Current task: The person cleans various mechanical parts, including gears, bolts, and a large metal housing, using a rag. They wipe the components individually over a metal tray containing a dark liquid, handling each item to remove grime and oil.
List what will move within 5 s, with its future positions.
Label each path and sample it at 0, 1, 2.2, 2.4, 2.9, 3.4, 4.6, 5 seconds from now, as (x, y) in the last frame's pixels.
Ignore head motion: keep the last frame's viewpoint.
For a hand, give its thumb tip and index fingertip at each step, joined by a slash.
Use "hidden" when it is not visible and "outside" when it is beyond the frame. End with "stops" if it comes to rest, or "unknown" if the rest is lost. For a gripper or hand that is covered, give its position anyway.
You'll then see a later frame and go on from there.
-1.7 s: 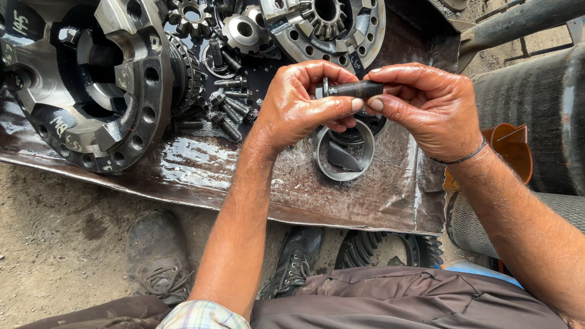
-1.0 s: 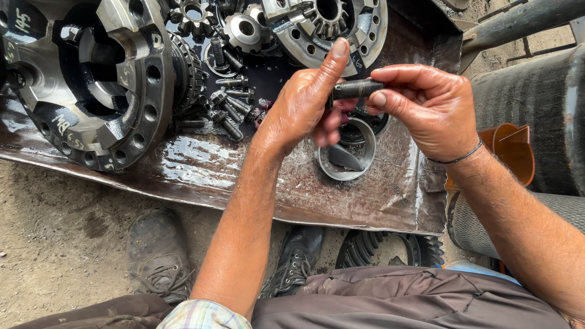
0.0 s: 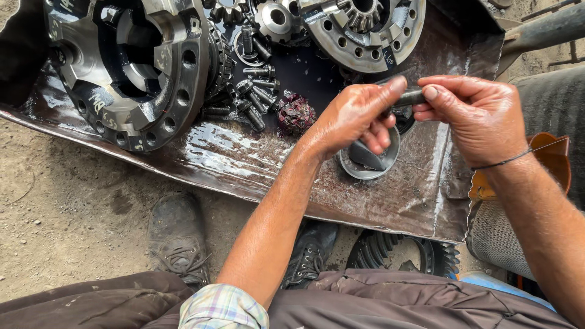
dark threaded flange bolt: (405, 99) (406, 103) (292, 75) (283, 78) (278, 85) (294, 96) hidden hidden
oil-soaked maroon rag: (295, 113) (295, 113) (301, 107) (309, 93) (303, 90) (308, 95) (311, 84) (311, 80)
left hand: (394, 83)/(399, 106) (403, 98)/(390, 108) (282, 68)/(287, 73) (273, 72)/(279, 78) (267, 75)/(272, 86) (286, 68)/(281, 84) (281, 62)/(283, 85) (286, 61)/(283, 83)
right hand: (431, 92)/(424, 83) (419, 92)/(413, 92) (299, 116)/(302, 100) (294, 106)/(304, 84) (292, 96)/(300, 80) (312, 85)/(300, 76) (308, 81)/(303, 74) (310, 75)/(306, 73)

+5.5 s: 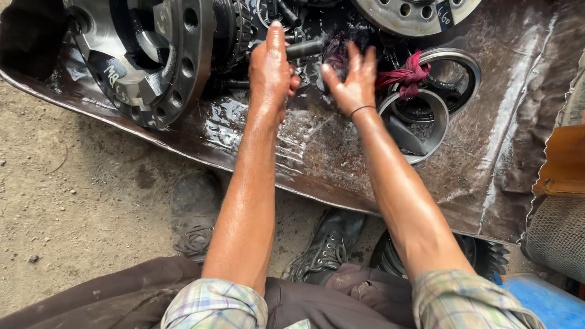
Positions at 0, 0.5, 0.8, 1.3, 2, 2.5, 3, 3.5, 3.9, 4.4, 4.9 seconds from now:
dark threaded flange bolt: (300, 51) (299, 66) (299, 73) (297, 69) (293, 62) (289, 61) (291, 68) (294, 75) (370, 51) (564, 29) (561, 239)
oil-soaked maroon rag: (342, 53) (316, 85) (308, 68) (319, 93) (325, 72) (322, 66) (308, 40) (318, 68) (330, 81) (346, 97) (346, 97)
left hand: (273, 28)/(290, 55) (279, 34)/(285, 60) (286, 55)/(288, 70) (299, 40)/(303, 46) (278, 53)/(293, 62) (278, 55)/(288, 56) (291, 69)/(298, 80) (293, 51)/(303, 61) (355, 19)/(383, 32) (368, 66)/(359, 30) (327, 113)/(319, 91)
right hand: (324, 72)/(344, 51) (310, 89)/(315, 65) (310, 97)/(316, 64) (319, 59)/(315, 65) (313, 85)/(328, 57) (317, 75)/(326, 54) (300, 46)/(313, 30) (320, 54)/(330, 35) (368, 77)/(372, 5) outside (544, 254)/(543, 245)

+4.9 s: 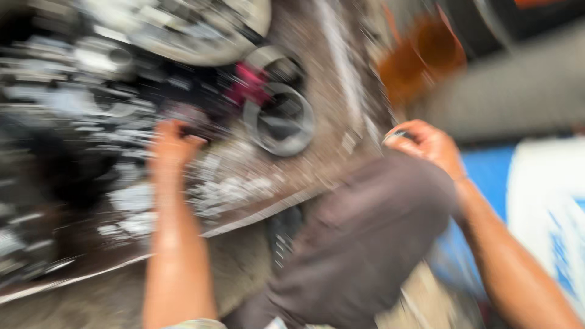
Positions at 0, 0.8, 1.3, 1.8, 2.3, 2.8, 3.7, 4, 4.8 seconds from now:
dark threaded flange bolt: hidden hidden hidden (112, 85) (119, 125) (104, 149) (130, 131) (138, 125) hidden
oil-soaked maroon rag: (190, 119) (190, 119) (190, 119) (190, 119) (160, 126) (161, 87) (141, 103) (163, 67) (106, 90)
right hand: (395, 153)/(394, 146) outside outside (412, 113)/(411, 89) (159, 133)/(151, 103) (162, 104)/(151, 76) (144, 112)/(153, 97) (156, 74)/(176, 66) (123, 100)/(127, 79)

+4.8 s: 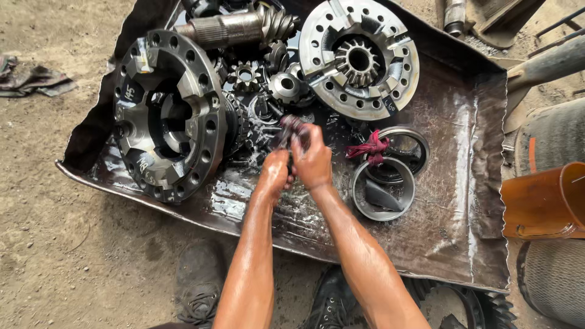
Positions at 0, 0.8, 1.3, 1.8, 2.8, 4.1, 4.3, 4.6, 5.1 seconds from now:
oil-soaked maroon rag: (293, 131) (296, 164) (301, 149) (289, 151) (287, 153) (310, 136) (297, 139) (281, 159) (291, 161)
left hand: (287, 148)/(295, 160) (272, 145)/(280, 149) (256, 142)/(265, 157) (275, 147)/(274, 160) (265, 145)/(272, 146) (273, 149)/(279, 149) (270, 147)/(275, 151) (262, 147)/(274, 163) (276, 139)/(277, 150)
right hand: (296, 140)/(305, 128) (293, 170)/(295, 151) (296, 158)/(300, 143) (283, 141)/(284, 144) (288, 149)/(286, 147) (294, 148)/(304, 134) (297, 150)/(300, 141) (283, 171)/(279, 154) (295, 136)/(294, 144)

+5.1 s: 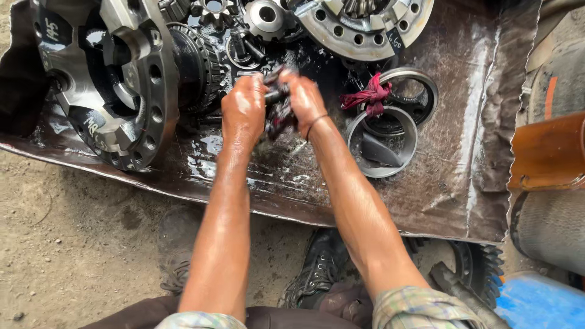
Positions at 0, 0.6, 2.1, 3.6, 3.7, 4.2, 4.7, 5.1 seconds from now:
dark threaded flange bolt: (272, 95) (254, 94) (254, 99) (257, 98) (255, 98) (242, 96) (246, 92) (257, 95)
oil-soaked maroon rag: (279, 105) (294, 86) (286, 88) (287, 89) (256, 98) (272, 106) (300, 83) (292, 77)
left hand: (256, 77)/(259, 93) (234, 73)/(247, 84) (245, 77)/(254, 84) (238, 82)/(260, 78) (234, 85)/(259, 79) (216, 84)/(246, 64) (221, 79)/(236, 75) (237, 76)/(258, 79)
right hand: (283, 73)/(281, 83) (283, 100)/(284, 86) (285, 103)/(281, 84) (286, 91)/(282, 73) (256, 115)/(253, 91) (270, 84)/(264, 88) (297, 98)/(295, 82) (284, 95)/(290, 74)

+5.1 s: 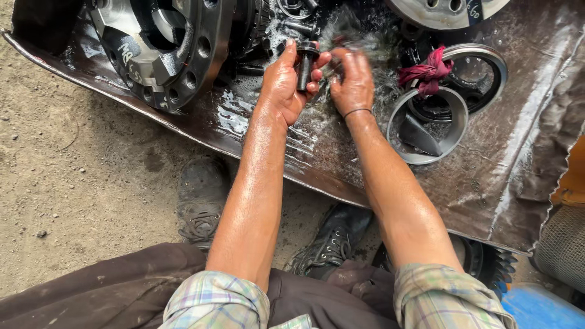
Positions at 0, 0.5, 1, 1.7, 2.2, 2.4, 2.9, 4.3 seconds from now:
dark threaded flange bolt: (305, 66) (311, 85) (315, 70) (311, 69) (308, 79) (308, 75) (313, 82) (385, 38)
oil-soaked maroon rag: (342, 53) (316, 55) (360, 57) (344, 46) (350, 59) (345, 64) (384, 18) hidden
left hand: (288, 40)/(310, 48) (304, 51)/(320, 71) (306, 37)/(323, 57) (298, 40)/(321, 65) (300, 41)/(321, 52) (302, 45)/(316, 48) (313, 39)/(319, 59) (367, 23)/(379, 25)
right hand: (329, 71)/(340, 49) (313, 62)/(318, 47) (347, 63)/(361, 50) (349, 34)/(353, 32) (336, 77)/(345, 52) (341, 73)/(345, 53) outside (375, 52)/outside

